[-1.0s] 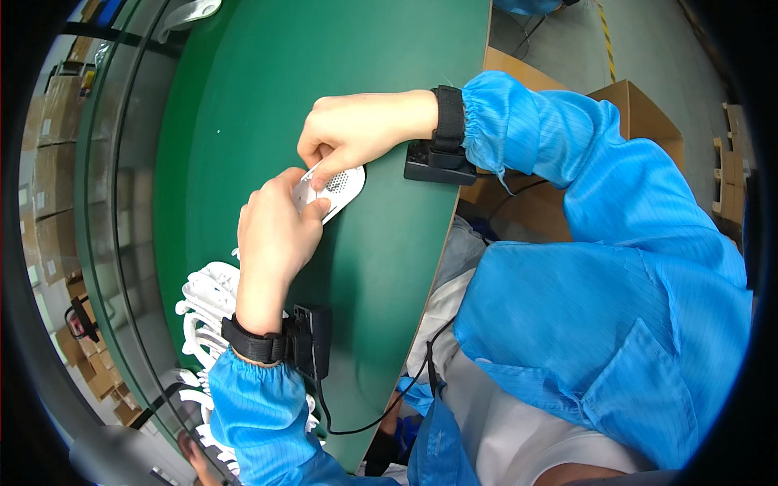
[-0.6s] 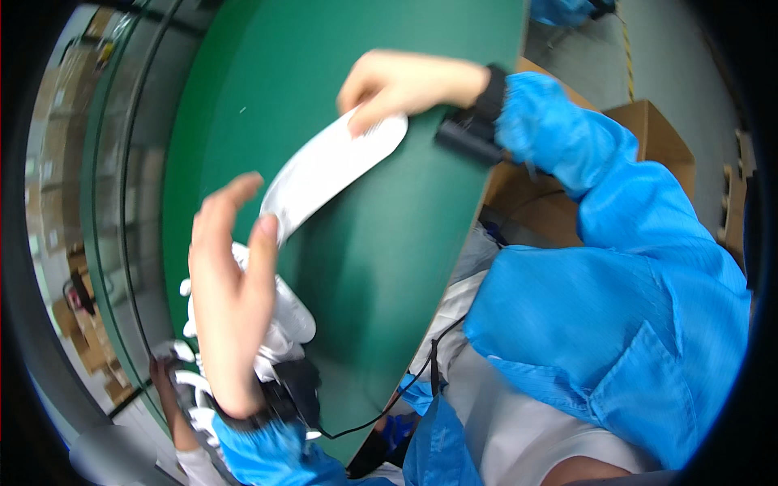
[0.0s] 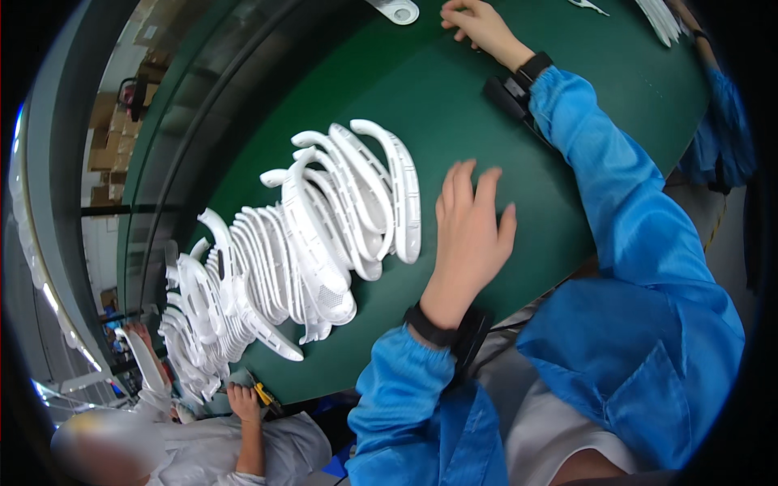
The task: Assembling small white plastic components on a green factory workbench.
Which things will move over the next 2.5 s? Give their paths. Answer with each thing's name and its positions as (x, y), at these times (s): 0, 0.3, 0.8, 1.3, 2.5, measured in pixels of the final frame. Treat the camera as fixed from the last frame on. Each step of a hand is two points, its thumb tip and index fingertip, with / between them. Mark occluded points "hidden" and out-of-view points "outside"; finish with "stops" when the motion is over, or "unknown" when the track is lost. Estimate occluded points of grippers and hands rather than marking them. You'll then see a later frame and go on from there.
bunch of curved white plastic shells: (355, 207) (354, 206) (336, 218) (325, 252) (310, 253)
left hand: (506, 210)/(497, 176) (469, 170)/(422, 138) (444, 180)/(402, 164) (434, 212)/(380, 189) (423, 227)/(414, 210)
right hand: (443, 17)/(445, 10) (393, 149)/(378, 118) (354, 170)/(344, 146) (349, 198)/(335, 181) (417, 104)/(414, 105)

